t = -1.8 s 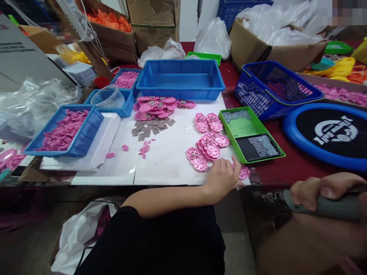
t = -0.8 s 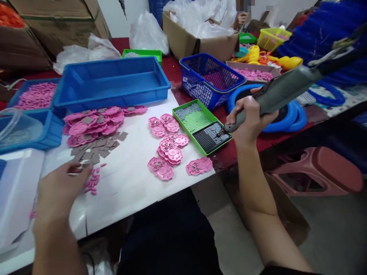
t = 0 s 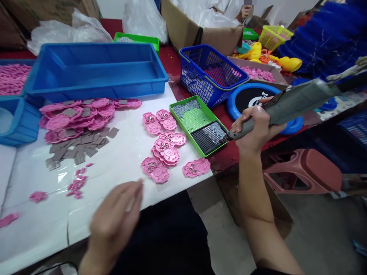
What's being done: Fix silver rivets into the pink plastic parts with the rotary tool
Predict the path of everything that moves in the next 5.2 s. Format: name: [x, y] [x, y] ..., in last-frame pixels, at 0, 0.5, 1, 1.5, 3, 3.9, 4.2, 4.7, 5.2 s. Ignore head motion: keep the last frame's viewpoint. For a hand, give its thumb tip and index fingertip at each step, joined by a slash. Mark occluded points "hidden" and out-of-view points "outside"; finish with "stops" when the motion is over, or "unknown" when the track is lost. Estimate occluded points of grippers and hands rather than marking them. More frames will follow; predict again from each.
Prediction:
grey electric rotary tool: [284, 107] [284, 106] [285, 143] [269, 154] [244, 162] [270, 114] [277, 100] [273, 102] [299, 107]
small grey metal plate: [130, 204] [192, 166] [193, 165] [192, 174] hidden [194, 176] stops
left hand: [133, 192]/[143, 174] [194, 173]/[199, 170] [193, 178]/[199, 172] [193, 180]/[201, 173] [195, 180]/[202, 173] [195, 182]/[201, 176] stops
right hand: [256, 106]/[262, 105] [252, 107]/[257, 106] [281, 131]/[295, 115] [245, 155]/[256, 138] [216, 165]/[226, 148] unknown

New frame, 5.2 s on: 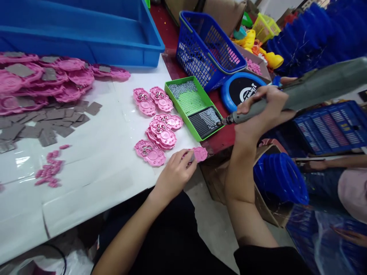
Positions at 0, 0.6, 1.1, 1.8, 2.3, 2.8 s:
grey electric rotary tool: [301, 94] [263, 121] [273, 121] [269, 125] [251, 117] [244, 118]
right hand: [279, 88]/[280, 82] [230, 118]/[238, 110] [241, 117]/[248, 113] [244, 123]/[257, 111] [234, 118]/[245, 109] [223, 121]/[235, 109]

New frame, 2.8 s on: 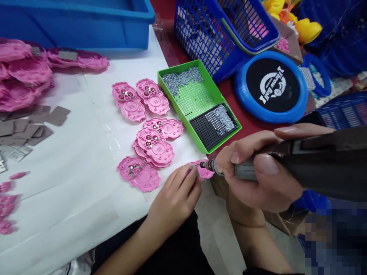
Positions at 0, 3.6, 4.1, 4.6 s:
pink oval plastic part: [201, 170] [205, 175] [204, 177] [205, 179]
small grey metal plate: [192, 170] [195, 173] [193, 171] [201, 168]
left hand: [197, 187]/[202, 179] [198, 176]/[207, 170] [198, 174]/[206, 166] [202, 175]/[205, 159]

